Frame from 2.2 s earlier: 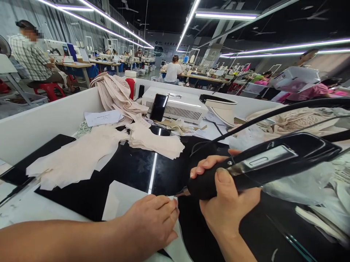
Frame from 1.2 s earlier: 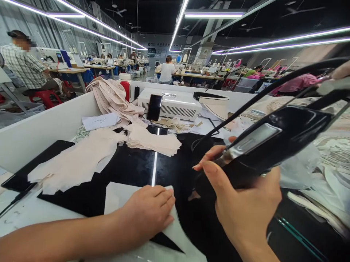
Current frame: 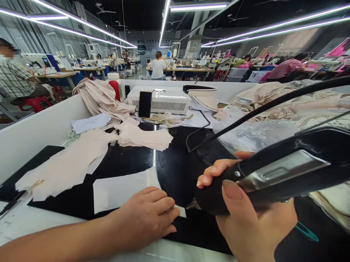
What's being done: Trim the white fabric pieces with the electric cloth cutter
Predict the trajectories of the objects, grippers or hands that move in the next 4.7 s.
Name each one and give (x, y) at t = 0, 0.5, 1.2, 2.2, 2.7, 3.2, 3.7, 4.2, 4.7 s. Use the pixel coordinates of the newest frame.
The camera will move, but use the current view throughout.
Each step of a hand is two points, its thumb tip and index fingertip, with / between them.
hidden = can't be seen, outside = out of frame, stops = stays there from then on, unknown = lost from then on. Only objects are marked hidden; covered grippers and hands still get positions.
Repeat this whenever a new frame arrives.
black electric cloth cutter: (279, 173) (278, 176) (285, 185) (266, 189) (249, 179) (234, 170) (248, 175) (244, 183) (256, 188)
white fabric piece: (130, 191) (129, 191) (130, 191) (134, 191) stops
left hand: (179, 228)/(175, 213) (180, 229)/(175, 212) (178, 229)/(175, 212) (170, 218)/(166, 210) (174, 223)/(169, 210) (176, 222)/(171, 209) (174, 222)/(168, 211) stops
right hand: (218, 167)/(235, 157) (219, 168)/(233, 156) (225, 173)/(237, 160) (220, 180)/(238, 164) unknown

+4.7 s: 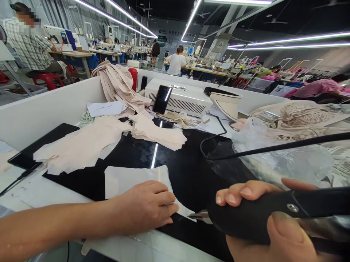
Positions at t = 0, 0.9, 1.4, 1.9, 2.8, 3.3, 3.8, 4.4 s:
black electric cloth cutter: (301, 216) (307, 182) (296, 184) (278, 184) (276, 195) (271, 195) (297, 192) (301, 196)
white fabric piece: (141, 184) (156, 198) (157, 209) (151, 208) (148, 210) (148, 211) (148, 215) (148, 217)
left hand: (174, 220)/(172, 209) (159, 205)/(158, 209) (173, 203)/(184, 196) (167, 210)/(178, 202) (167, 211)/(176, 200) (167, 212)/(177, 201) (165, 200)/(163, 198) (159, 208)/(163, 212)
right hand: (254, 193)/(268, 179) (250, 165)/(263, 163) (242, 168)/(253, 168) (228, 172)/(241, 168) (222, 179)/(235, 171) (215, 183)/(229, 176) (231, 177)/(249, 169) (239, 181)/(249, 172)

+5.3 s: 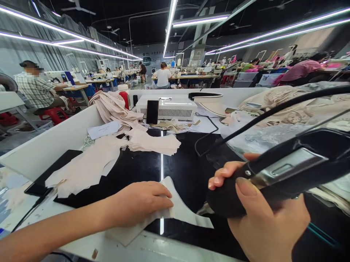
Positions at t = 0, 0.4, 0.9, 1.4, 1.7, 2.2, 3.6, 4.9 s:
black electric cloth cutter: (284, 173) (286, 182) (278, 177) (270, 173) (241, 142) (231, 146) (255, 158) (280, 173)
white fabric piece: (156, 213) (158, 214) (159, 219) (162, 221) (159, 221) (157, 221) (152, 220) (152, 206)
left hand: (157, 202)/(171, 207) (166, 189)/(172, 192) (170, 193)/(171, 193) (171, 196)/(173, 197) (168, 197)/(174, 196) (167, 197)/(173, 196) (173, 204)/(174, 205) (182, 213)/(179, 216)
right hand: (228, 165)/(240, 157) (224, 174)/(237, 165) unknown

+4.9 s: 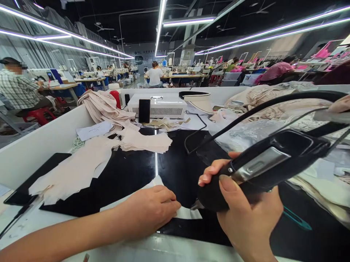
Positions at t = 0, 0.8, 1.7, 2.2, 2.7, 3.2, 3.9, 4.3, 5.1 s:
black electric cloth cutter: (261, 167) (253, 172) (211, 161) (198, 159) (251, 158) hidden hidden hidden hidden
white fabric piece: (145, 207) (143, 209) (149, 211) (149, 210) (143, 208) (148, 194) (148, 183) stops
left hand: (174, 212)/(171, 214) (177, 223)/(175, 219) (180, 220)/(177, 219) (180, 221)/(177, 219) (173, 217)/(179, 210) (162, 211)/(169, 206) (156, 200)/(161, 193) (156, 196)/(162, 190) (157, 196)/(163, 193)
right hand: (219, 169)/(227, 157) (212, 165)/(225, 155) (197, 157)/(215, 148) (191, 156)/(208, 148) (204, 151)/(227, 154) (186, 159)/(207, 143) (206, 178)/(208, 175) (203, 177)/(205, 175) (204, 178)/(206, 177)

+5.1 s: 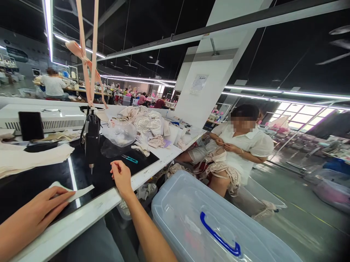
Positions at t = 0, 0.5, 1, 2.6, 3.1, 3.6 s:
white fabric piece: (54, 196) (54, 197) (52, 197) (41, 195) (46, 153) (52, 155)
left hand: (66, 201)/(75, 197) (64, 199)/(74, 198) (62, 202)/(73, 200) (53, 164)/(55, 162) (22, 138)/(16, 140) (34, 146)/(27, 144)

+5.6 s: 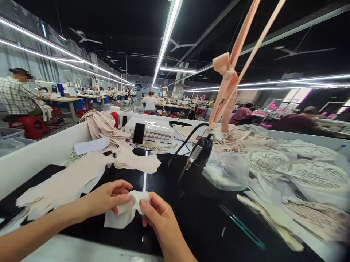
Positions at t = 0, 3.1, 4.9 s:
white fabric piece: (126, 208) (146, 254) (121, 208)
right hand: (141, 197)/(136, 205) (164, 232)/(152, 224) (151, 212)/(136, 193)

